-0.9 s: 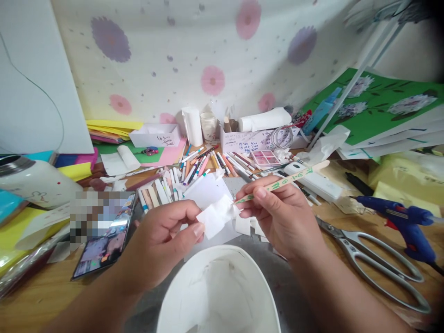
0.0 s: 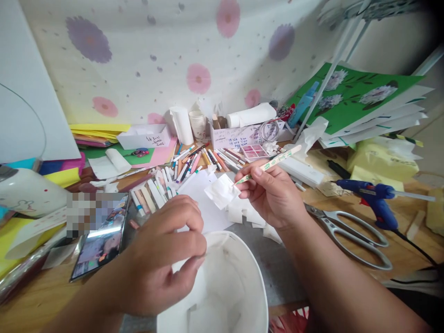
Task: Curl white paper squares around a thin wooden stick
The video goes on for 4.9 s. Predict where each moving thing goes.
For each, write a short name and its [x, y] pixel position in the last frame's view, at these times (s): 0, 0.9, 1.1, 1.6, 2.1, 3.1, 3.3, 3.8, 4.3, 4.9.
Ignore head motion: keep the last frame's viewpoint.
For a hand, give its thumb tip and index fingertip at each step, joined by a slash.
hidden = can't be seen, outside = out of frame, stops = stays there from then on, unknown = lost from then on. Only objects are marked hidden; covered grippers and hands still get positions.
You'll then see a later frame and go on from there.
thin wooden stick with green print: [269, 165] [250, 187] [251, 184] [255, 186] [258, 184] [275, 169] [275, 169] [267, 181] [265, 189] [267, 194]
small stack of white paper squares: [222, 191] [205, 216] [206, 216] [205, 219] [206, 222] [227, 193] [228, 193] [212, 214] [199, 218] [200, 222]
white paper square: hidden hidden hidden hidden hidden [205, 222] [206, 222] [213, 265] stops
left hand: [193, 250]/[203, 263] [197, 219]/[203, 209] [196, 219]/[199, 211] [198, 220]/[204, 216] [193, 213]/[192, 207] [185, 213]/[186, 224] [188, 213]/[189, 220] [202, 216]/[202, 216] [204, 216]/[202, 223] [208, 221]/[204, 228]
right hand: [252, 169]/[250, 176] [227, 199]/[223, 204] [230, 196]/[225, 203] [229, 200]/[223, 202] [224, 202]/[221, 204] [251, 174]/[250, 178] [256, 171]/[255, 177] [242, 192]/[239, 193] [234, 205]/[228, 200] [227, 214]/[220, 209]

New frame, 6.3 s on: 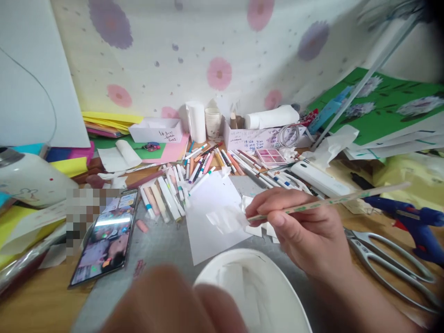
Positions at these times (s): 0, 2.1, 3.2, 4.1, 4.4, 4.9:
thin wooden stick with green print: [326, 202] [349, 206] [332, 186] [333, 180] [332, 182] [335, 184]
small stack of white paper squares: [228, 219] [229, 216] [252, 211] [253, 202] [252, 204] [250, 207]
white paper square: hidden hidden [222, 226] [239, 234] [239, 240] [236, 242]
right hand: [265, 214]/[262, 214] [266, 220]/[262, 219] [289, 197]/[280, 200] [295, 186]/[285, 192] [293, 189]/[285, 194] [294, 191]/[289, 197]

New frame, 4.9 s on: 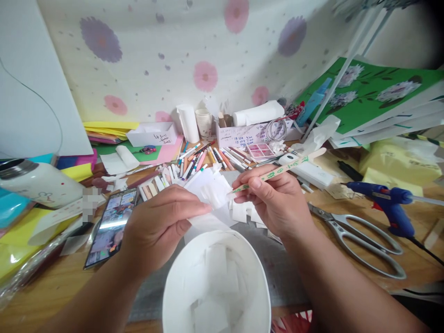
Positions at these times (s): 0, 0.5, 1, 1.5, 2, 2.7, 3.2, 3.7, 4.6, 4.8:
thin wooden stick with green print: [279, 171] [277, 174] [284, 178] [279, 184] [280, 206] [300, 221] [303, 238] [299, 219] [303, 226] [298, 231]
small stack of white paper squares: [216, 193] [214, 197] [210, 198] [209, 203] [204, 213] [205, 206] [198, 210] [189, 208] [201, 205] [198, 207]
left hand: [193, 208]/[211, 214] [200, 218]/[209, 217] [201, 208]/[202, 218] [207, 212]/[210, 209] [203, 208]/[208, 210] [203, 210]/[210, 214] [202, 210]/[203, 214] [193, 209]/[200, 212] [200, 214]/[202, 217] [203, 214]/[202, 219]
right hand: [249, 179]/[247, 184] [248, 184]/[243, 187] [252, 187]/[247, 187] [234, 195]/[230, 199] [220, 215]/[213, 216] [225, 225]/[213, 223] [227, 223]/[214, 220] [233, 227]/[223, 222] [231, 225]/[221, 223] [225, 230]/[218, 228]

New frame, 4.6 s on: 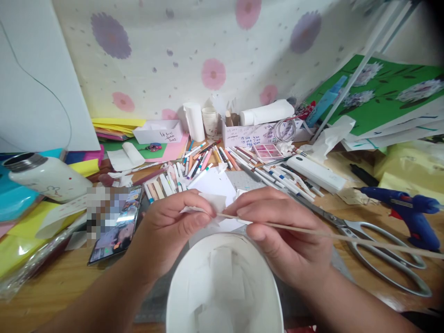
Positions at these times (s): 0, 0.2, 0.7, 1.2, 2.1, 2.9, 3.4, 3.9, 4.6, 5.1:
thin wooden stick with green print: [332, 236] [325, 241] [324, 240] [323, 239] [336, 271] [329, 250] [327, 240] [329, 256] [304, 210] [314, 209]
left hand: [208, 215]/[209, 218] [212, 216]/[210, 221] [212, 216]/[210, 224] [212, 217]/[207, 227] [211, 210]/[218, 218] [209, 211]/[214, 218] [205, 210]/[211, 219] [207, 210]/[214, 218] [209, 202]/[207, 187] [215, 217]/[214, 204]
right hand: [244, 230]/[234, 227] [238, 235]/[230, 232] [235, 234]/[228, 233] [233, 233]/[225, 231] [229, 238]/[220, 234] [235, 229]/[226, 232] [241, 229]/[229, 228] [232, 239]/[223, 236] [244, 245]/[242, 251] [236, 217]/[232, 218]

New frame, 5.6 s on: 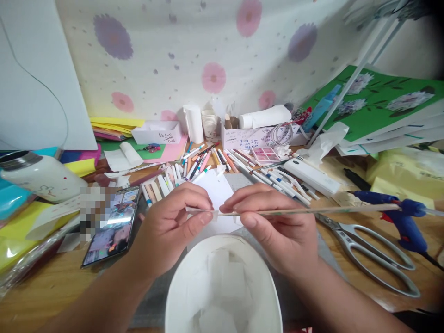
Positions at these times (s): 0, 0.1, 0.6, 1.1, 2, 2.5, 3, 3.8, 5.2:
thin wooden stick with green print: [309, 210] [309, 210] [308, 210] [310, 214] [312, 223] [345, 178] [230, 204] [239, 184] [243, 198]
left hand: [211, 212]/[212, 219] [211, 214]/[213, 220] [205, 212]/[212, 215] [208, 212]/[207, 214] [207, 208]/[204, 212] [215, 223]/[231, 233] [206, 192]/[209, 200] [224, 214]/[218, 213] [220, 208]/[218, 213]
right hand: [236, 218]/[231, 220] [238, 216]/[232, 218] [238, 214]/[233, 218] [237, 218]/[229, 220] [227, 230]/[219, 226] [290, 174]/[287, 177] [238, 214]/[237, 205] [212, 207]/[227, 205] [214, 212]/[230, 212]

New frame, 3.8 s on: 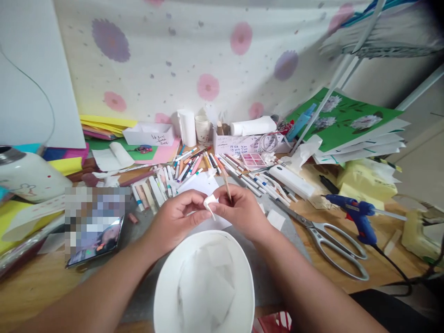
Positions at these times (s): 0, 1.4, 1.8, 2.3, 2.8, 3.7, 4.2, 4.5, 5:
thin wooden stick with green print: [227, 186] [230, 198] [222, 196] [225, 192] [229, 193] [227, 193] [218, 193] [215, 194] [259, 173]
small stack of white paper squares: [211, 204] [210, 203] [209, 204] [205, 202] [206, 206] [208, 202] [206, 202] [208, 203] [228, 195]
left hand: [212, 212]/[207, 212] [209, 207]/[207, 212] [207, 205]/[205, 209] [206, 205]/[200, 207] [209, 204]/[203, 210] [208, 203]/[205, 210] [207, 203]/[204, 210] stops
right hand: [202, 206]/[216, 205] [204, 210]/[218, 212] [207, 210]/[217, 211] [203, 211]/[212, 213] [203, 212]/[212, 213] [200, 214]/[215, 209] [201, 213]/[213, 211] [201, 212]/[213, 212] [227, 194]/[235, 196]

